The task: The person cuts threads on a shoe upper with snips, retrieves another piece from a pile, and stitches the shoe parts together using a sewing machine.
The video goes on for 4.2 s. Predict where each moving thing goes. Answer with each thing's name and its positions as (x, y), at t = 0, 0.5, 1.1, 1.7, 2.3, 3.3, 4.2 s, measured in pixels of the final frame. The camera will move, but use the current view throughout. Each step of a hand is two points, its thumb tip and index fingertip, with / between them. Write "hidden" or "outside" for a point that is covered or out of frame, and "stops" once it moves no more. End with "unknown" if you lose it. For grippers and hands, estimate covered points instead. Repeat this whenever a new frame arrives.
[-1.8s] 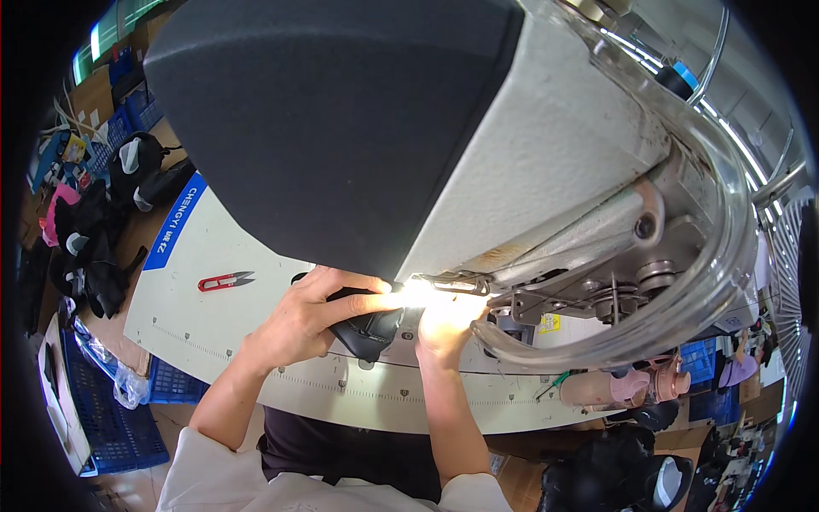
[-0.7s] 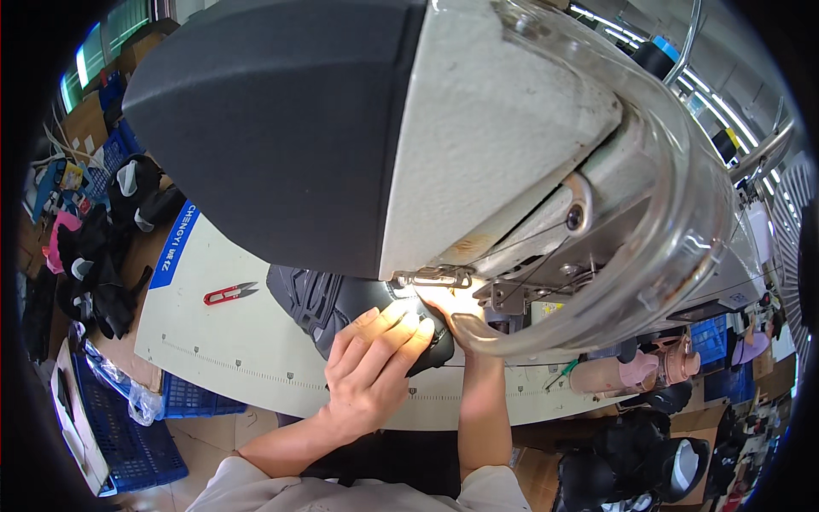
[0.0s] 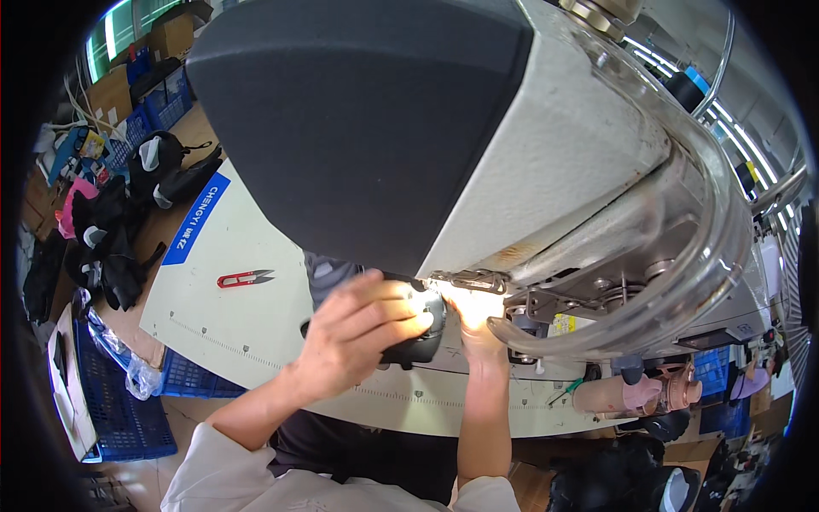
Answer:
black shoe upper: (384, 323) (379, 306) (380, 305) (388, 314) (381, 304) (380, 296) (386, 321)
left hand: (384, 333)/(417, 317) (368, 309)/(394, 291) (372, 307)/(396, 290) (366, 311)/(400, 288) (361, 293)/(390, 279) (353, 290)/(388, 275) (363, 306)/(396, 303)
right hand: (450, 288)/(447, 282) (442, 294)/(448, 288) (447, 287)/(452, 286) (445, 288)/(444, 294) (445, 299)/(450, 296) (428, 310)/(433, 303) (429, 306)/(438, 280)

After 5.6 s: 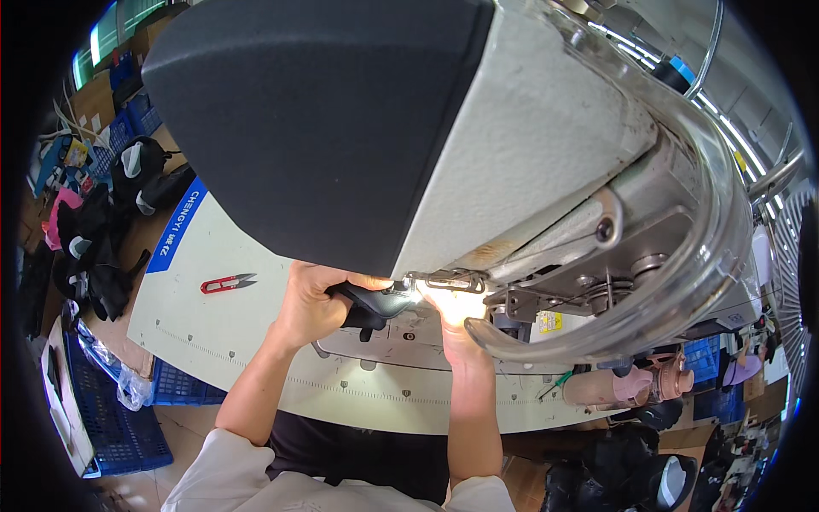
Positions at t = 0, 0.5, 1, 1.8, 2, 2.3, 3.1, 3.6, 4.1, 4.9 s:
black shoe upper: (371, 305) (368, 293) (343, 281) (250, 298) (285, 385) (357, 393) (361, 365) (359, 369) (363, 361) (367, 349)
left hand: (340, 299)/(381, 279) (339, 287)/(378, 275) (299, 255)/(311, 223) (166, 234)/(170, 178) (213, 397)/(241, 330) (345, 325)/(347, 298) (368, 249)/(374, 237) (362, 238)/(367, 225) (359, 236)/(363, 222) (270, 250)/(277, 226)
right hand: (432, 290)/(439, 283) (432, 287)/(436, 279) (446, 298)/(452, 295) (240, 377)/(248, 358) (240, 426)/(253, 413) (389, 354)/(392, 361) (403, 330)/(403, 335) (399, 333)/(402, 337) (407, 322)/(409, 321) (418, 319)/(415, 319)

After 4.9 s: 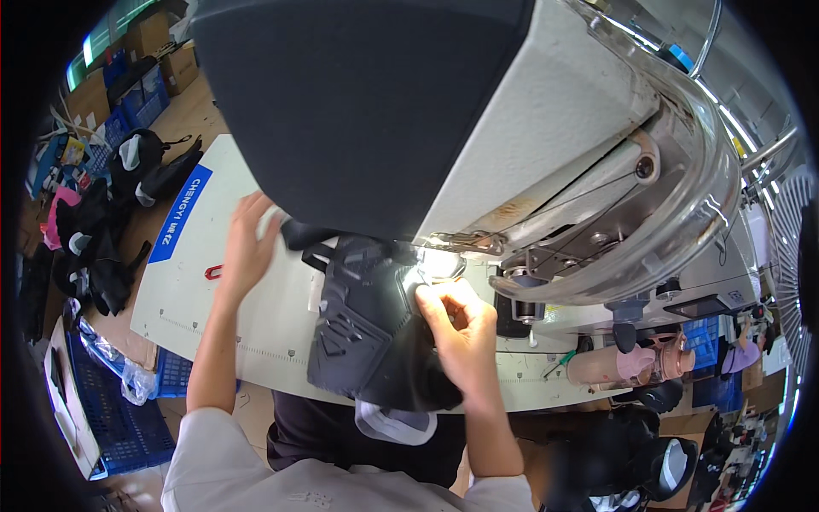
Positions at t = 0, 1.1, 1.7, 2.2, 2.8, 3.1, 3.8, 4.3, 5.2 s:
black shoe upper: (376, 326) (449, 372) (454, 377) (441, 397) (437, 397) (435, 398) (434, 392) (464, 408) (489, 438)
red thread snips: (223, 270) (314, 330) (350, 387) (343, 329) (365, 339) (355, 333) (357, 308) (445, 372) (437, 391)
left hand: (275, 233)/(282, 209) (300, 331)/(312, 304) (326, 382)/(340, 369) (329, 329)/(351, 314) (347, 333)/(363, 323) (340, 331)/(356, 318) (350, 313)/(364, 299) (420, 365)/(431, 356) (391, 375)/(416, 361)
right hand: (426, 295)/(423, 296) (407, 409)/(429, 404) (407, 422)/(420, 417) (425, 460)/(436, 460) (418, 461)/(430, 460) (418, 461)/(430, 460) (451, 433)/(460, 415) (508, 398)/(538, 372) (535, 432)/(595, 403)

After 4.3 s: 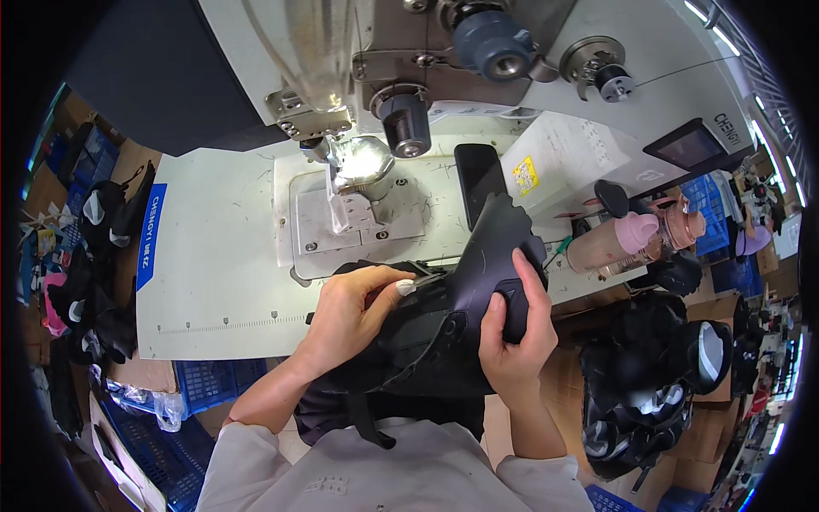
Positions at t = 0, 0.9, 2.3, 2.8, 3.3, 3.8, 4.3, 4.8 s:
black shoe upper: (448, 320) (482, 347) hidden hidden hidden hidden hidden hidden
red thread snips: (412, 283) (390, 300) (224, 266) stops
black shoe upper: (102, 328) (102, 328) (102, 328) (102, 328) (70, 311) (305, 349) (341, 331) (362, 285)
left hand: (396, 286)/(406, 275) (365, 304)/(385, 282) (193, 311)/(166, 282) (99, 323)/(78, 320) (55, 347)/(49, 350) (310, 506)/(315, 493) (304, 278)/(316, 205) (333, 215)/(322, 185)
right hand: (496, 298)/(520, 260) (538, 332)/(598, 284) (703, 246)/(704, 236) unknown

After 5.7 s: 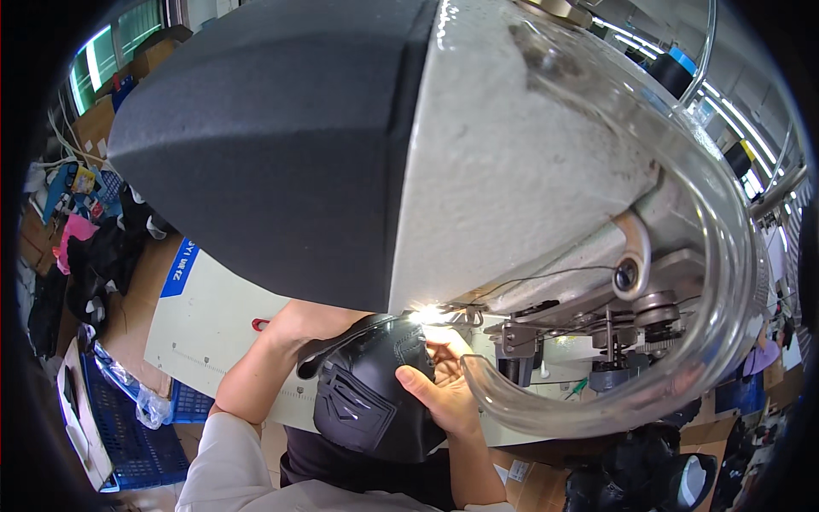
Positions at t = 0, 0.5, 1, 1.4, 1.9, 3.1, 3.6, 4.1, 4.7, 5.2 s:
black shoe upper: (377, 390) (374, 383) (376, 377) (386, 377) (410, 377) (381, 365) (383, 366) (367, 368) (364, 368) (385, 364)
left hand: (376, 303)/(373, 300) (376, 286)/(376, 283) (373, 267)/(374, 261) (374, 273)/(375, 264) (377, 286)/(382, 275) (258, 375)/(251, 331) (381, 391)/(359, 333) (327, 337)/(345, 313) (323, 324)/(342, 302) (368, 382)/(362, 348)
right hand: (397, 376)/(412, 338) (410, 373)/(420, 352) (418, 364)/(433, 348) (426, 354)/(444, 342) (450, 340)/(463, 339) (418, 347)/(441, 354) (431, 375)/(445, 345) (403, 363)/(425, 336) (404, 356)/(424, 335) (441, 357)/(447, 330)

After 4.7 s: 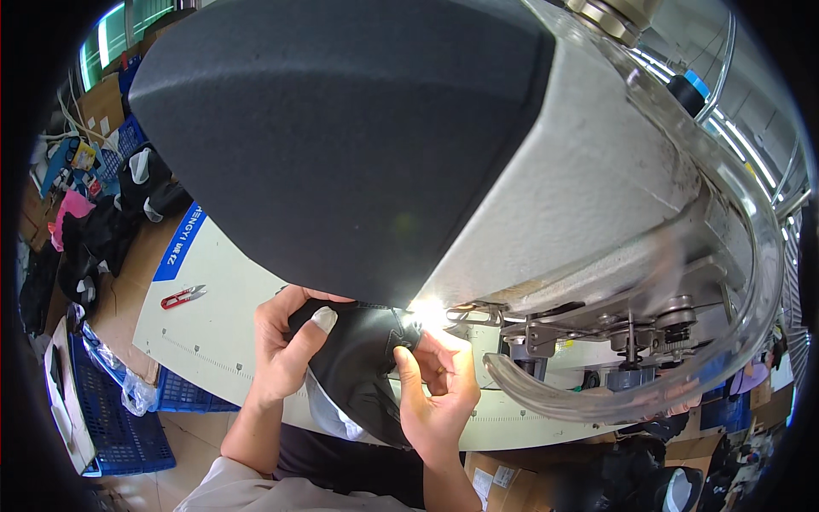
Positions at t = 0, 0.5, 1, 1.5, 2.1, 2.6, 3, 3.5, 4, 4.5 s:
black shoe upper: (361, 365) (382, 362) (399, 362) (390, 364) (371, 361) (361, 362) (358, 360) (337, 346) (320, 329) (330, 344)
left hand: (323, 318)/(344, 296) (365, 379)/(361, 344) (406, 399)/(396, 365) (371, 371)/(367, 335) (342, 304)/(355, 282) (352, 305)/(357, 260) (355, 313)/(354, 274) (344, 279)/(358, 270) (333, 267)/(347, 256) (333, 273)/(347, 262)
right hand: (402, 355)/(424, 335) (439, 358)/(447, 331) (455, 354)/(460, 336) (445, 353)/(458, 332) (413, 352)/(439, 315) (406, 358)/(417, 341) (406, 354)/(405, 365) (382, 354)/(382, 360) (378, 340)/(372, 347) (382, 343)/(379, 348)

